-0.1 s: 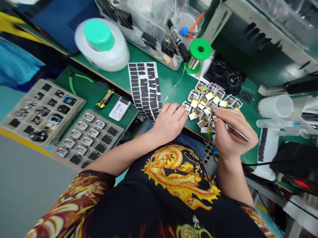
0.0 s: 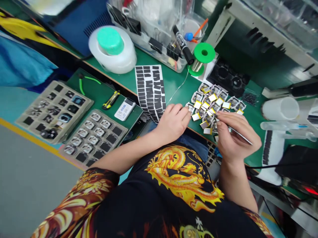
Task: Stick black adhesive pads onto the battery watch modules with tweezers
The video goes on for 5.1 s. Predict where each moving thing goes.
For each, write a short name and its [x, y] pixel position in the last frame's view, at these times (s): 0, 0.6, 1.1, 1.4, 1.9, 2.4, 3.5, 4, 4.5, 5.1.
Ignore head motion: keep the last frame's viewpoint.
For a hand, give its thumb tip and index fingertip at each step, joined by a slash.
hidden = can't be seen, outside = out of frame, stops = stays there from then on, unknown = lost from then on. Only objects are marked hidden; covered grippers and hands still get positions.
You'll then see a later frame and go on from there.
black tweezers: [238, 134] [249, 146] [255, 142] [229, 109] [180, 71] [169, 67] [168, 64] stops
left hand: [188, 118]/[189, 115] [188, 116]/[186, 111] [171, 112]/[169, 108] [155, 105]/[155, 101] [147, 92]/[147, 84] [142, 93]/[147, 86] stops
right hand: [216, 120]/[218, 118] [230, 132]/[227, 127] [232, 129]/[236, 130] [212, 106]/[215, 103] [164, 72]/[164, 72] [157, 71]/[156, 70] stops

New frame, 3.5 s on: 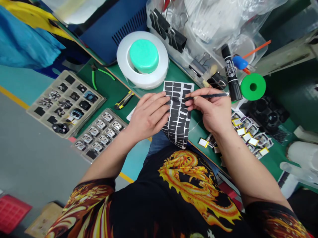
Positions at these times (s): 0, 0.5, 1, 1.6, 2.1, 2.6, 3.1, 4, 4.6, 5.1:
black tweezers: [208, 96] [206, 96] [206, 96] [206, 96] [205, 96] [205, 97] [205, 99] [251, 157] [263, 180] [265, 191]
white sheet of black adhesive pads: [178, 112] [178, 113] [178, 113] [178, 113] [178, 114] [178, 114] [178, 114] [178, 114] [177, 115] [180, 121]
left hand: [167, 115]/[174, 109] [167, 115]/[173, 109] [167, 115]/[175, 109] [167, 115]/[174, 109] [168, 115]/[175, 109] [173, 115]/[178, 110] [172, 115]/[179, 110] [172, 116]/[184, 110] [163, 124]/[160, 125] [166, 123]/[160, 122]
right hand: [190, 97]/[191, 96] [190, 97]/[191, 95] [191, 97]/[191, 95] [190, 97]/[191, 96] [190, 98]/[190, 96] [190, 99]/[190, 96] [189, 98]/[189, 98] [228, 148]/[231, 145] [243, 170]/[244, 167] [248, 183]/[248, 177]

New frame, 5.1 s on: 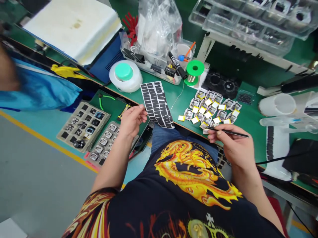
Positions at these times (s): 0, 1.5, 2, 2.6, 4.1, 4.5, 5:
black tweezers: [229, 132] [211, 123] [181, 96] [176, 100] [178, 100] [179, 100] [182, 99]
left hand: [145, 105]/[145, 110] [154, 97]/[155, 97] [154, 93]/[155, 94] [157, 96]/[158, 96] stops
right hand: [215, 130]/[216, 128] [198, 123]/[195, 123] [174, 96]/[172, 106] [167, 102]/[165, 109] [169, 103]/[166, 110] [170, 103]/[167, 109] [172, 99]/[167, 105]

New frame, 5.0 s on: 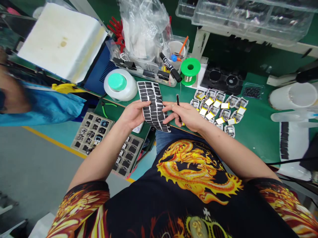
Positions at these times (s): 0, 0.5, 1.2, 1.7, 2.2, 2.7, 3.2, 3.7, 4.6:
black tweezers: [178, 104] [175, 97] [177, 99] [185, 100] [184, 113] [182, 118] [176, 125] [186, 128] [208, 133]
white sheet of black adhesive pads: [153, 106] [153, 107] [153, 105] [151, 107] [150, 108] [155, 111] [148, 117] [98, 69] [123, 42]
left hand: [152, 103]/[156, 100] [153, 103]/[156, 100] [153, 103]/[156, 99] [148, 102]/[150, 96] [146, 102]/[149, 94] [148, 102]/[152, 103] [148, 116]/[149, 115] [96, 82]/[99, 77] [114, 44]/[111, 39]
right hand: [168, 106]/[164, 112] [165, 101]/[163, 107] [165, 103]/[163, 110] [172, 101]/[169, 108] [173, 113]/[171, 121] [169, 119]/[164, 124] [164, 124]/[160, 130] [176, 128]/[169, 135] [197, 130]/[185, 134]

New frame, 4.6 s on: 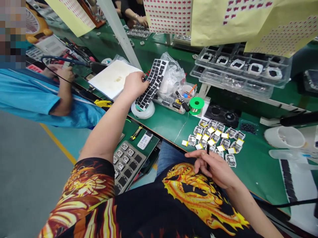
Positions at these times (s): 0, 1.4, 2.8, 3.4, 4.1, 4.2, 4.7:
black tweezers: [208, 156] [205, 155] [208, 142] [201, 139] [202, 139] [202, 139] [197, 136]
white sheet of black adhesive pads: [153, 83] [148, 86] [178, 129] [173, 127] [172, 127] [172, 127] [169, 125]
left hand: [147, 83]/[146, 81] [143, 81]/[140, 77] [155, 120]/[155, 116] [148, 116]/[141, 113] [145, 117]/[141, 113] stops
right hand: [199, 152]/[188, 155] [196, 151]/[186, 157] [199, 137]/[197, 141] [192, 133]/[191, 138] [192, 134]/[192, 137] [192, 134]/[192, 137] [187, 133]/[187, 136]

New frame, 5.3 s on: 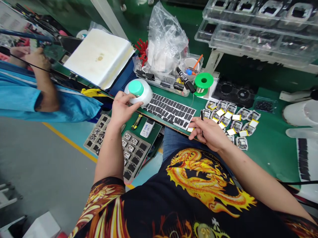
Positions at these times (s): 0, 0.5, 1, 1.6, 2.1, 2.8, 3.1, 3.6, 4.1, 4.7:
black tweezers: [202, 121] [200, 119] [202, 121] [225, 125] [273, 143] [263, 135] [258, 127] [254, 127] [287, 126] [286, 138]
left hand: [141, 103]/[138, 99] [141, 103]/[137, 99] [142, 104]/[138, 99] [141, 105]/[136, 98] [188, 135]/[190, 126] [194, 134]/[202, 129] [223, 129]/[234, 124] [240, 127]/[243, 125] [250, 125]/[255, 122] [252, 131]/[256, 125]
right hand: [191, 118]/[191, 122] [189, 117]/[190, 122] [192, 121]/[188, 122] [214, 120]/[204, 121] [265, 140]/[260, 135] [265, 139]/[261, 133] [258, 127]/[257, 120] [249, 126]/[248, 120] [282, 123]/[269, 118] [276, 130]/[271, 128]

